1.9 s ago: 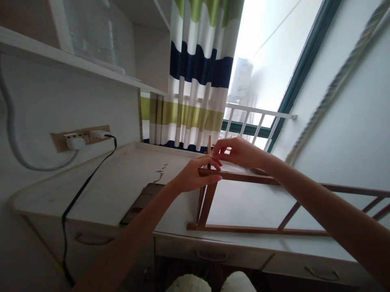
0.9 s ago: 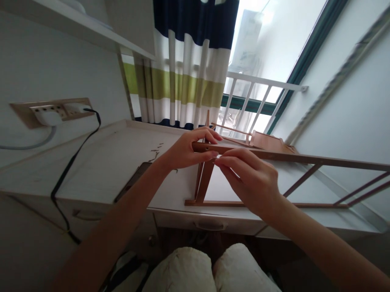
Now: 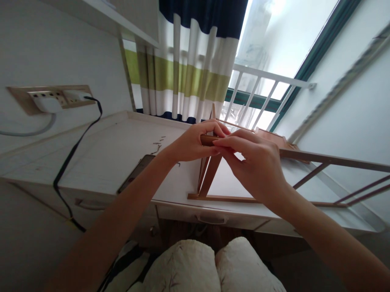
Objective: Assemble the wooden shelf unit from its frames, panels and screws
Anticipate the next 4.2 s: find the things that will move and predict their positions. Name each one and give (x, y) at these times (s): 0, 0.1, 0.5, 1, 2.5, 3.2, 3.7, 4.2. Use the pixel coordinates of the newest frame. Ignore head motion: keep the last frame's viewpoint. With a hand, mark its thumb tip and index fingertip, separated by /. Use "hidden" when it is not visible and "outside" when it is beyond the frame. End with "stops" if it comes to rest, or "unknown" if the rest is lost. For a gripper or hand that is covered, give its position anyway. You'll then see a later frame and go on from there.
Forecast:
ladder-shaped wooden side frame: (307, 178) (306, 178) (308, 178) (313, 177) (317, 180) (320, 180) stops
small metal hex key: (179, 165) (179, 165) (179, 165) hidden hidden (181, 167) (178, 142) (224, 114)
left hand: (225, 152)/(224, 145) (225, 151)/(222, 145) (224, 152)/(223, 143) (224, 155)/(225, 127) (178, 163)/(181, 161) (181, 167)/(179, 164) (179, 142)/(180, 142) (228, 118)/(224, 124)
right hand: (226, 146)/(213, 147) (225, 145)/(213, 146) (219, 143)/(225, 135) (217, 148)/(223, 137) (219, 151)/(213, 138) (220, 150)/(212, 137) (219, 151)/(212, 138) (220, 151)/(216, 144)

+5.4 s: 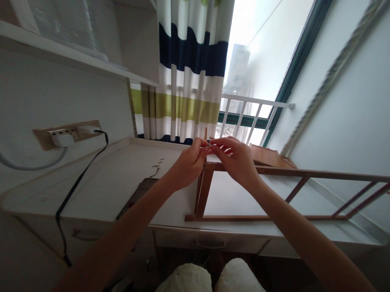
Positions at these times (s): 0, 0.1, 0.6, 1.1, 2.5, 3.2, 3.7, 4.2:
ladder-shaped wooden side frame: (292, 195) (292, 195) (293, 194) (294, 194) (286, 197) stops
small metal hex key: (209, 144) (209, 145) (215, 142) (212, 144) (204, 152) stops
right hand: (214, 147)/(209, 144) (214, 147)/(210, 145) (223, 139)/(224, 140) (242, 131)/(245, 138) (211, 179)/(203, 180) (209, 179)/(202, 179) (209, 178)/(202, 179) (211, 177)/(203, 175)

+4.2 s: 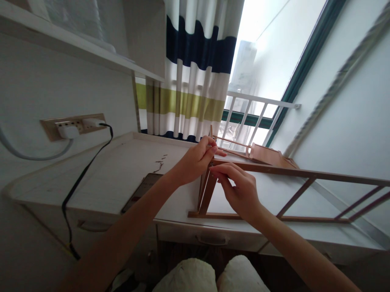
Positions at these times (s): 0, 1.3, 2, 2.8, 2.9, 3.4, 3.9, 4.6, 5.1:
small metal hex key: (211, 148) (212, 151) (201, 152) (217, 165) (217, 165) (211, 167) stops
left hand: (219, 147)/(217, 150) (212, 157)/(218, 156) (213, 138)/(220, 155) (209, 169)/(218, 156) (210, 170)/(218, 156) (214, 173)/(215, 160) (212, 174)/(214, 158) (213, 175)/(214, 158) (214, 178)/(214, 160)
right hand: (219, 174)/(211, 172) (214, 177)/(205, 166) (211, 165)/(206, 159) (227, 166)/(222, 165) (227, 169)/(224, 168) (211, 175)/(217, 183) (207, 172)/(215, 181) (211, 178)/(208, 175) (211, 176)/(209, 177)

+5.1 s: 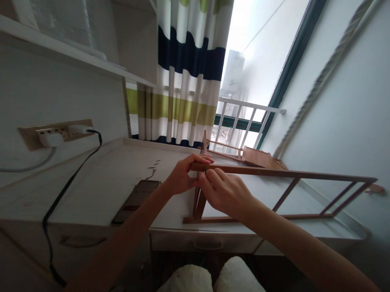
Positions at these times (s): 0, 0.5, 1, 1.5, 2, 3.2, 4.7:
wooden shelf panel: (197, 189) (198, 187) (197, 185) (198, 185) (198, 183) (202, 148) hidden
small metal hex key: (203, 172) (205, 156) (213, 168) (209, 177) (201, 181) hidden hidden
left hand: (208, 183)/(208, 166) (208, 174)/(205, 168) stops
right hand: (205, 181)/(203, 183) (204, 163)/(204, 152) (219, 173)/(217, 172) (214, 188)/(212, 190) (201, 199)/(198, 197) (190, 191)/(194, 196) (194, 170)/(184, 168)

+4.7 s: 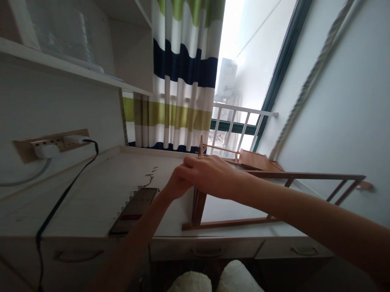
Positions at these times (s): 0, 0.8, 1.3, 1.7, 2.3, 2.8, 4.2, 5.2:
wooden shelf panel: hidden (197, 190) (197, 189) (197, 189) (197, 190) (201, 155) (199, 188) (198, 184)
small metal hex key: hidden (208, 179) (206, 181) (202, 182) (201, 180) (196, 194) (205, 165) (205, 164)
right hand: (191, 176)/(181, 174) (217, 185)/(217, 185) (209, 185)/(212, 188) (201, 189)/(202, 198) (200, 187)/(200, 197) (200, 200)/(196, 208) (207, 166)/(204, 162) (207, 167)/(203, 164)

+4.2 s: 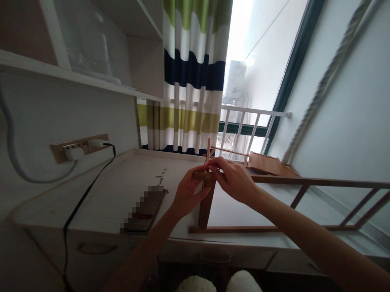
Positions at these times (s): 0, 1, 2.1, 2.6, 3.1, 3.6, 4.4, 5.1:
wooden shelf panel: (204, 191) (203, 187) (208, 184) (208, 186) (208, 186) (209, 186) (212, 185) (211, 183)
small metal screw: hidden hidden hidden (181, 183) (176, 208) hidden hidden hidden
left hand: (210, 191)/(205, 168) (171, 190)/(173, 181) (170, 191)/(171, 193) (180, 191)/(183, 191) (174, 206)/(175, 204) (197, 233)/(197, 225) (205, 226)/(205, 223) (202, 224)/(208, 213)
right hand: (213, 169)/(209, 165) (212, 170)/(208, 167) (208, 175)/(208, 174) (209, 175)/(208, 174) (208, 175)/(207, 173) (210, 175)/(208, 173) (217, 171)/(215, 169) (216, 168)/(212, 166)

